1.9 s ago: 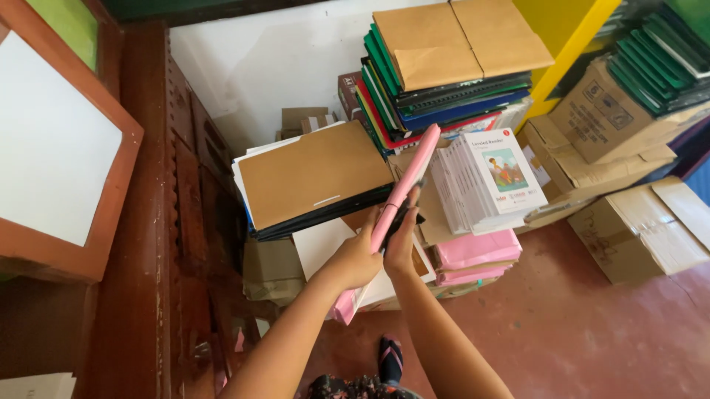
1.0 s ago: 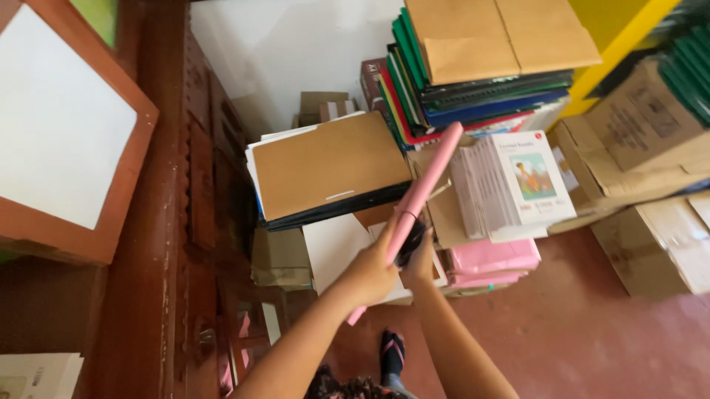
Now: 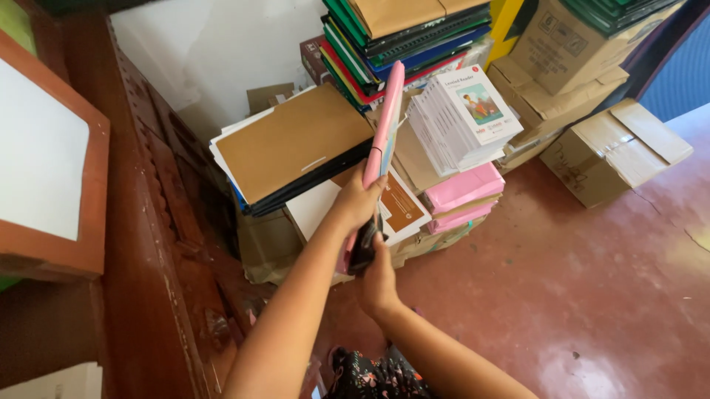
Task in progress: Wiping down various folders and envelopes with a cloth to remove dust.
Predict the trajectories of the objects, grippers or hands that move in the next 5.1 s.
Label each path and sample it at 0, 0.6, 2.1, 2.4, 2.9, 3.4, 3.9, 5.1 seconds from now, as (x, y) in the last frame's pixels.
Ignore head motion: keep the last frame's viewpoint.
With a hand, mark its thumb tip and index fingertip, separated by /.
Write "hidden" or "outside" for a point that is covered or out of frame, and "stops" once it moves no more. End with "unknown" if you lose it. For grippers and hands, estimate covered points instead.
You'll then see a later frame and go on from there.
pink envelope with elastic cord: (378, 155) (377, 157) (382, 138) (374, 154) (379, 138) (382, 141) (378, 157) (401, 174)
dark red plaid cloth: (365, 244) (379, 205) (391, 166) (379, 196) (395, 138) (389, 184) (406, 204) (432, 170)
left hand: (391, 176)/(372, 160) (391, 182)/(370, 167) (380, 156)/(376, 169) (378, 191)/(363, 174) (377, 182)/(370, 151) (380, 195)/(371, 161) (389, 204)/(379, 177) (415, 196)/(402, 200)
right hand: (379, 234)/(363, 233) (377, 218)/(367, 211) (385, 188)/(370, 170) (384, 160)/(379, 174) (405, 112)/(393, 119) (390, 140)/(395, 153) (413, 187)/(410, 154) (438, 194)/(413, 171)

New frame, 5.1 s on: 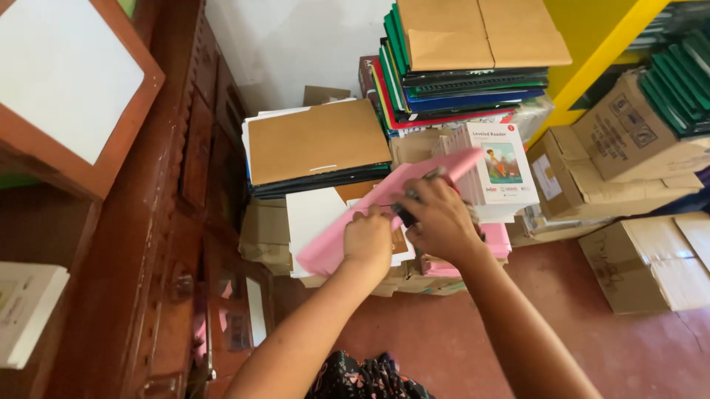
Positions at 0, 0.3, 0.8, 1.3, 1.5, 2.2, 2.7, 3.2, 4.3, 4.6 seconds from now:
pink envelope with elastic cord: (383, 199) (381, 198) (385, 173) (333, 146) (310, 132) (316, 116) (313, 144) (306, 145) stops
dark red plaid cloth: (413, 205) (479, 213) (493, 212) (395, 164) (349, 147) (331, 137) (336, 172) (326, 219) (465, 232) (477, 202)
left hand: (395, 225)/(382, 226) (387, 210)/(388, 210) (287, 142)/(214, 147) (258, 163)/(256, 152) (237, 155)/(237, 146) (247, 146)/(248, 140) (259, 153)/(247, 152) (315, 171)/(317, 167) (453, 211)/(449, 208) (465, 181)/(460, 178)
right hand: (412, 230)/(394, 200) (408, 221)/(407, 207) (428, 202)/(415, 181) (348, 153)/(332, 144) (303, 138)/(295, 131) (295, 129)/(292, 126) (319, 178)/(305, 155) (334, 201)/(336, 175) (476, 214)/(465, 217) (481, 185)/(481, 188)

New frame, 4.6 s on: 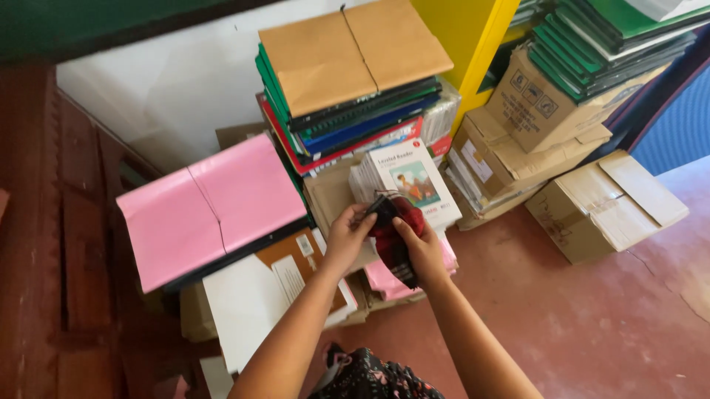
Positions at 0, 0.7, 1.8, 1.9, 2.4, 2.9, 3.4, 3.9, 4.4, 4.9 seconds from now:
dark red plaid cloth: (395, 235) (416, 122) (398, 167) (402, 188) (413, 219) (272, 279) (332, 188) (269, 216) (267, 140) (232, 215)
brown envelope with elastic cord: (355, 53) (355, 53) (354, 101) (347, 115) (296, 203) (289, 219) (278, 232) (290, 229) (278, 232) (297, 239)
left hand: (378, 214)/(374, 209) (360, 111)/(351, 107) (341, 124)/(325, 128) (330, 139)/(314, 141) (257, 228)/(247, 221) (266, 247)/(259, 251) (263, 259)/(254, 259) (271, 262)/(261, 259) (263, 254)/(255, 256) (270, 272)/(268, 267)
right hand: (391, 220)/(396, 218) (419, 125)/(419, 115) (391, 131)/(385, 147) (383, 170)/(380, 161) (395, 205)/(388, 200) (279, 296)/(269, 262) (336, 198)/(340, 181) (259, 256)/(244, 238) (271, 157)/(272, 153) (218, 242)/(200, 218)

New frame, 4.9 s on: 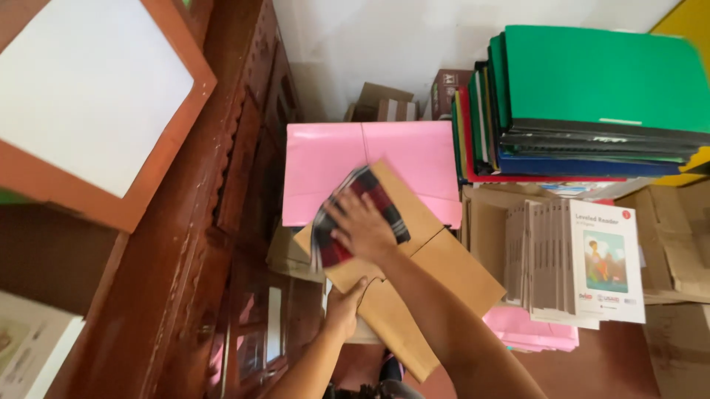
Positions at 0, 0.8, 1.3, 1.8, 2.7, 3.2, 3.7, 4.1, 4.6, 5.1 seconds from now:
dark red plaid cloth: (357, 213) (401, 301) (487, 329) (621, 301) (599, 246) (473, 288) (464, 290) (435, 256) (449, 227) (489, 249)
brown envelope with elastic cord: (405, 264) (394, 252) (419, 262) (403, 325) (473, 283) (438, 279) (439, 282) (447, 285) (443, 286) (446, 281)
left hand: (362, 284)/(358, 274) (354, 275)/(358, 274) (398, 319)/(400, 277) outside (453, 280)/(456, 240) (417, 290)/(413, 266) (429, 295)/(420, 273) (423, 279)/(430, 250) (420, 278)/(425, 245) (421, 275)/(421, 248)
right hand: (332, 234)/(325, 200) (368, 318)/(367, 275) (459, 331)/(438, 296) (533, 319)/(510, 305) (596, 262)/(679, 228) (452, 292)/(460, 272) (452, 311)/(457, 288) (438, 260)/(443, 237) (438, 226)/(426, 202) (484, 233)/(476, 223)

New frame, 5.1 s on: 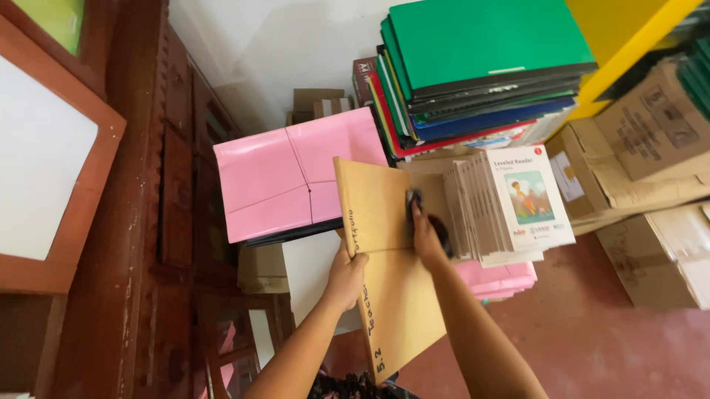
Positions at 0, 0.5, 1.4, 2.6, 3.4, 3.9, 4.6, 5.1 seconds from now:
dark red plaid cloth: (428, 222) (386, 303) (433, 329) (412, 266) (345, 185) (345, 183) (370, 188) (469, 178)
brown envelope with elastic cord: (388, 260) (373, 256) (363, 275) (298, 191) (290, 176) (290, 177) (299, 173) (290, 174)
left hand: (363, 261)/(360, 236) (349, 261)/(344, 232) (342, 275)/(328, 240) (240, 248)/(245, 242) (273, 218)/(274, 225) (276, 217)/(277, 227) (334, 212)/(290, 212) (425, 190)/(409, 169)
right hand: (418, 208)/(413, 201) (363, 322)/(359, 292) (427, 340)/(428, 314) (385, 247)/(393, 209) (324, 212)/(328, 184) (324, 210)/(328, 182) (361, 206)/(355, 182) (459, 176)/(452, 153)

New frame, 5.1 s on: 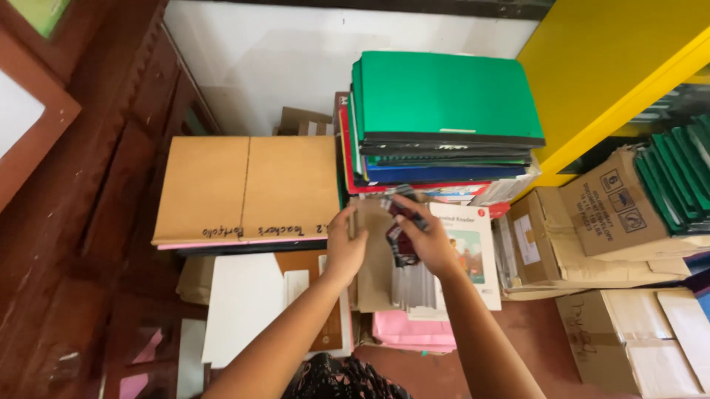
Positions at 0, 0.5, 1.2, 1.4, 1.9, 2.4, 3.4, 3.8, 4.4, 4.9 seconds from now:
dark red plaid cloth: (404, 227) (434, 222) (442, 194) (466, 190) hidden hidden (333, 300) (328, 291) (320, 278) (314, 268)
green folder with black spine: (448, 98) (448, 98) (455, 106) (459, 136) (453, 197) (349, 236) (283, 303) (286, 311) (251, 310) (296, 303)
left hand: (363, 231)/(353, 206) (414, 157)/(425, 132) (428, 151)/(428, 154) (453, 184)/(456, 188) (382, 177)/(360, 164) (263, 200)/(281, 200) (197, 209)/(229, 211) (201, 215)/(221, 233) (170, 215)/(198, 234) (254, 195)/(270, 214)
right hand: (395, 223)/(392, 199) (459, 200)/(457, 183) (480, 164)/(467, 158) (482, 160)/(462, 161) (471, 224)/(479, 212) (364, 319)/(371, 295) (396, 341)/(343, 297) (308, 290)/(289, 283) (271, 296)/(262, 287) (321, 309)/(311, 301)

